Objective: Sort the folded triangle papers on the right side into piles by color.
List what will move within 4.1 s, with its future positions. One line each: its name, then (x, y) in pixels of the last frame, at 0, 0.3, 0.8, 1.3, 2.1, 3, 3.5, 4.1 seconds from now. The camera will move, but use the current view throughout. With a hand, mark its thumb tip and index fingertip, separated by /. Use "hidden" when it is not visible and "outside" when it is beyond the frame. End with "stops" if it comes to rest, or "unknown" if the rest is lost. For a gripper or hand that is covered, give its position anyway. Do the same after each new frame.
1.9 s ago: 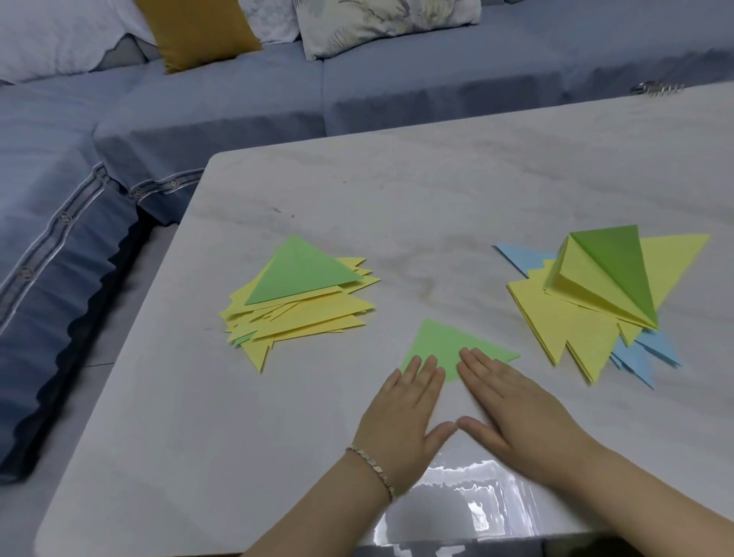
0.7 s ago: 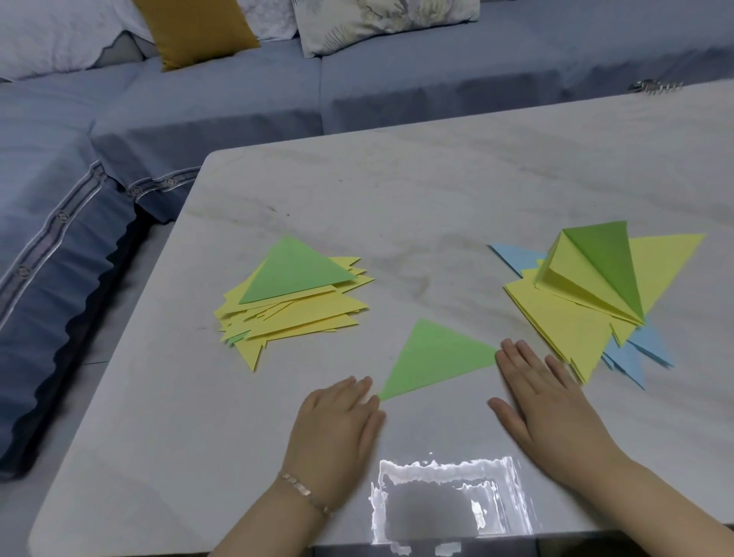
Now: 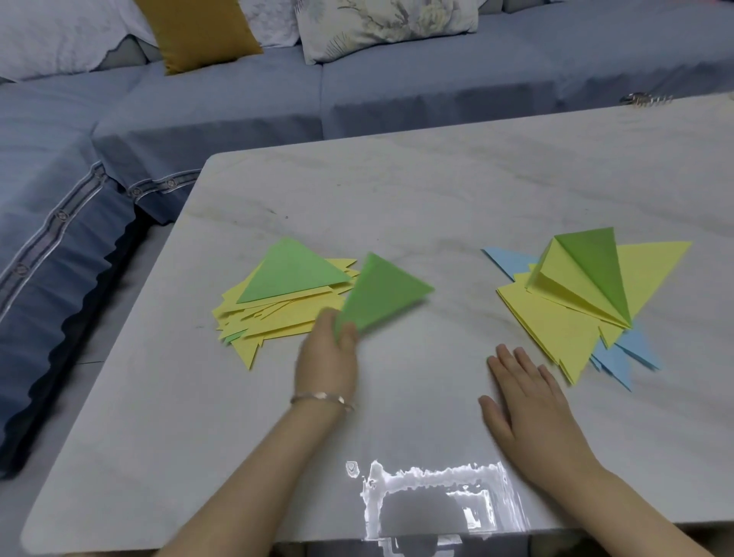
small green paper triangle: (382, 293) (295, 272) (289, 266) stops
small yellow paper triangle: (534, 317) (530, 307) (479, 321) (411, 341) (411, 348) (411, 348) (412, 350) (306, 281)
left hand: (347, 320)/(343, 323) (267, 301)/(241, 282) (431, 350)/(412, 340) (376, 340)/(390, 316) (400, 388)/(395, 385) (357, 406)/(362, 373) (379, 363)/(368, 350) (276, 296)/(251, 267)
right hand: (486, 395)/(493, 370) (510, 361)/(517, 331) (469, 391)/(478, 359) (434, 402)/(434, 367) (465, 392)/(485, 362) (466, 390)/(485, 363) (465, 388)/(485, 362) (464, 396)/(481, 364)

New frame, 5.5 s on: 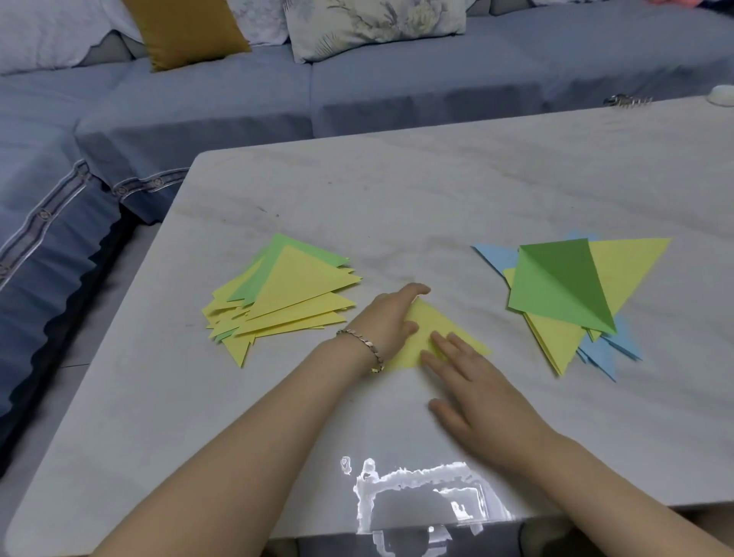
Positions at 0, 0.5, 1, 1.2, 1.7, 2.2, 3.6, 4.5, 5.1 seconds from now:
small yellow paper triangle: (430, 334) (419, 334) (419, 339) (416, 339) (417, 342) (419, 341) (315, 266) stops
small green paper triangle: (562, 283) (562, 283) (562, 283) (562, 283) (562, 283) (562, 283) (410, 319) (409, 343) (409, 343)
left hand: (413, 319)/(425, 285) (409, 378)/(400, 377) (411, 383)/(397, 378) (442, 381)/(426, 381) (386, 401)/(382, 387) (396, 363)/(372, 343) (394, 339)/(398, 327) (390, 380)/(384, 369) (409, 394)/(404, 391)
right hand: (434, 394)/(430, 357) (416, 381)/(419, 362) (473, 367)/(486, 347) (470, 370)/(486, 348) (471, 366)/(487, 355) (476, 391)/(469, 330) (412, 404)/(396, 386) (423, 408)/(437, 367) (454, 402)/(467, 360)

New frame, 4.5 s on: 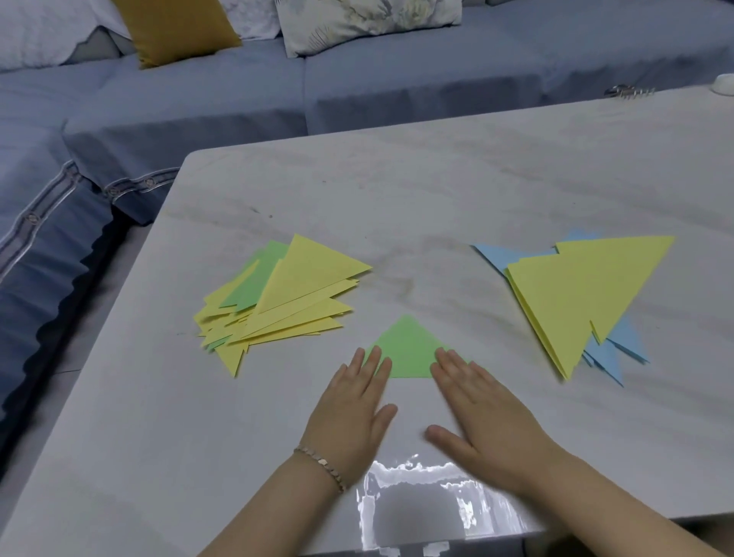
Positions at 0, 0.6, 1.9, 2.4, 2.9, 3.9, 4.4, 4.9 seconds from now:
small green paper triangle: (408, 350) (408, 350) (320, 268) (303, 260) (300, 253) stops
large yellow paper triangle: (553, 306) (553, 306) (553, 306) (555, 293) (508, 296) (387, 337) (390, 351) (386, 351)
left hand: (389, 388)/(383, 375) (409, 403)/(404, 397) (307, 287)/(297, 257) (318, 292)/(295, 263) (442, 348)/(425, 331) (409, 407)/(399, 347) (349, 423)/(339, 392) (321, 376)/(307, 381)
right hand: (423, 417)/(438, 372) (456, 410)/(468, 365) (477, 390)/(473, 358) (511, 348)/(533, 317) (481, 367)/(507, 339) (378, 426)/(390, 367) (456, 407)/(474, 354) (454, 405)/(474, 353)

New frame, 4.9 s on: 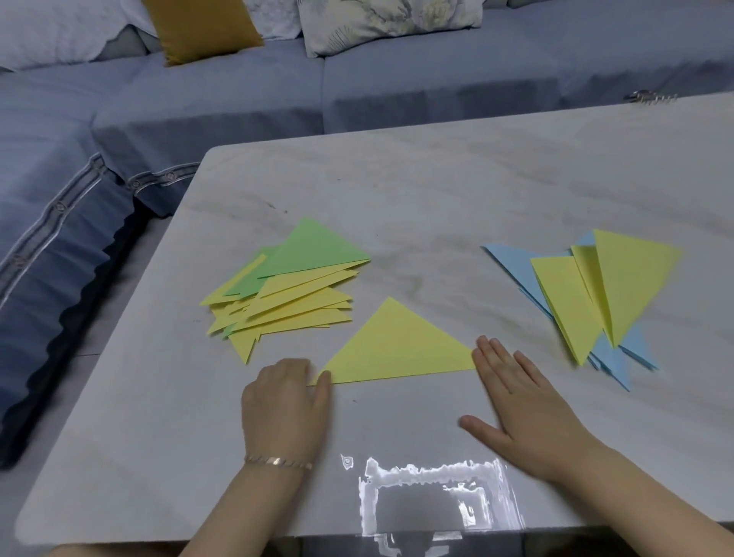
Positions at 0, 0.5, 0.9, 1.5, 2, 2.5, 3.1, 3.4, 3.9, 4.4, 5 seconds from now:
large yellow paper triangle: (393, 346) (410, 328) (296, 269) (276, 267) stops
large yellow paper triangle: (569, 303) (569, 303) (569, 303) (566, 284) (482, 301) (414, 332) (402, 331) stops
left hand: (329, 367)/(315, 372) (351, 331)/(343, 340) (254, 282)/(235, 253) (338, 284)/(331, 259) (425, 335)/(411, 327) (386, 342)/(400, 332) (386, 396)/(396, 391) (377, 398)/(387, 371) (382, 388)/(372, 365) (447, 392)/(441, 373) (328, 375)/(321, 390)
right hand: (458, 402)/(480, 353) (457, 400)/(476, 362) (469, 414)/(460, 336) (523, 331)/(533, 294) (467, 372)/(483, 344) (436, 391)/(423, 391) (394, 396)/(404, 368) (385, 389)/(398, 363) (483, 383)/(496, 366) stops

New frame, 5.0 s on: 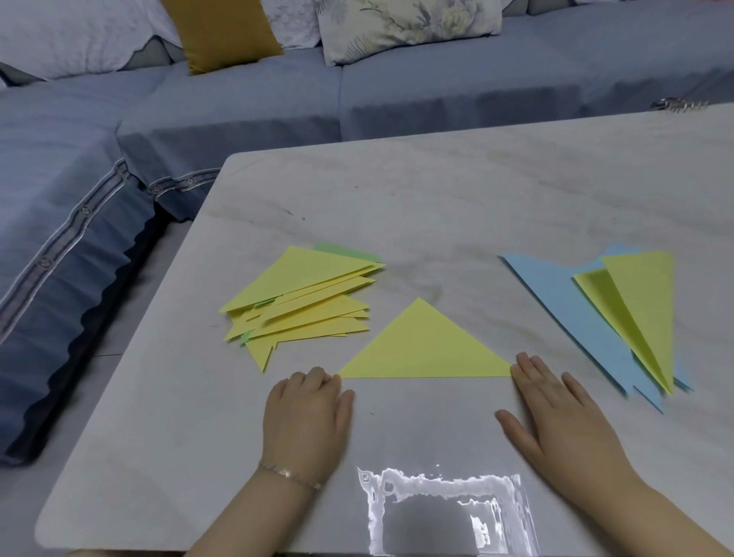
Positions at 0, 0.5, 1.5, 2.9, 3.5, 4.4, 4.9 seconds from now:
large yellow paper triangle: (422, 346) (432, 349) (303, 274) (311, 284) stops
blue paper triangle: (563, 307) (563, 307) (563, 307) (455, 352) (453, 359) stops
left hand: (346, 386)/(338, 400) (383, 360)/(371, 361) (342, 309)/(343, 287) (420, 413)/(420, 392) (434, 411)/(425, 400) (377, 401)/(369, 408) (393, 373)/(373, 355)
right hand: (502, 396)/(520, 379) (498, 401)/(516, 386) (513, 404)/(518, 382) (429, 391)/(424, 393) (535, 423)/(547, 404) (540, 420)/(560, 406) (539, 425)/(560, 411)

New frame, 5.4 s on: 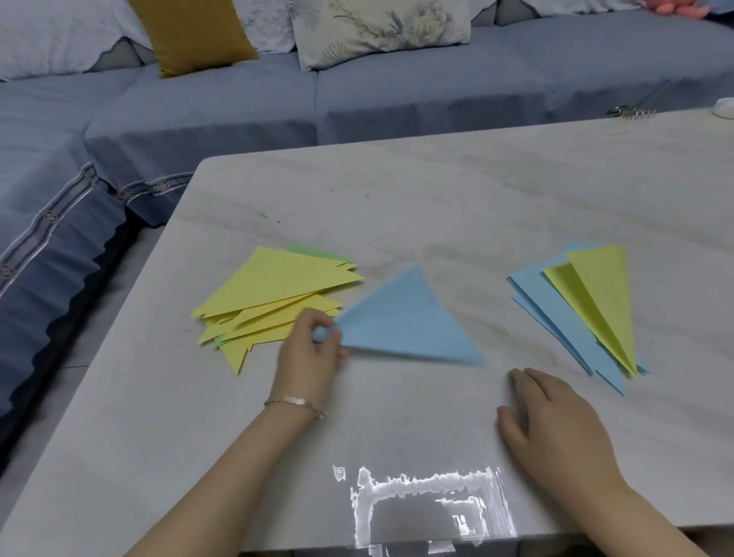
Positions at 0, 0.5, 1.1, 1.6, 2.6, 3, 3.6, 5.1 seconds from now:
large yellow paper triangle: (600, 297) (600, 297) (589, 279) (410, 332) (408, 343) (408, 345) (403, 346) (372, 286)
blue paper triangle: (405, 324) (295, 258) stops
left hand: (333, 333)/(334, 329) (285, 294)/(275, 267) (386, 331)/(380, 298) (423, 356)/(422, 345) (397, 401)/(393, 388) (399, 408)/(392, 382) (466, 393)/(452, 400) (313, 296)/(308, 293)
right hand: (509, 414)/(521, 383) (504, 399)/(509, 371) (552, 337)/(586, 309) (403, 426)/(391, 371) (405, 405)/(419, 385) (488, 376)/(501, 369) (485, 373)/(500, 367) (485, 389)/(493, 366)

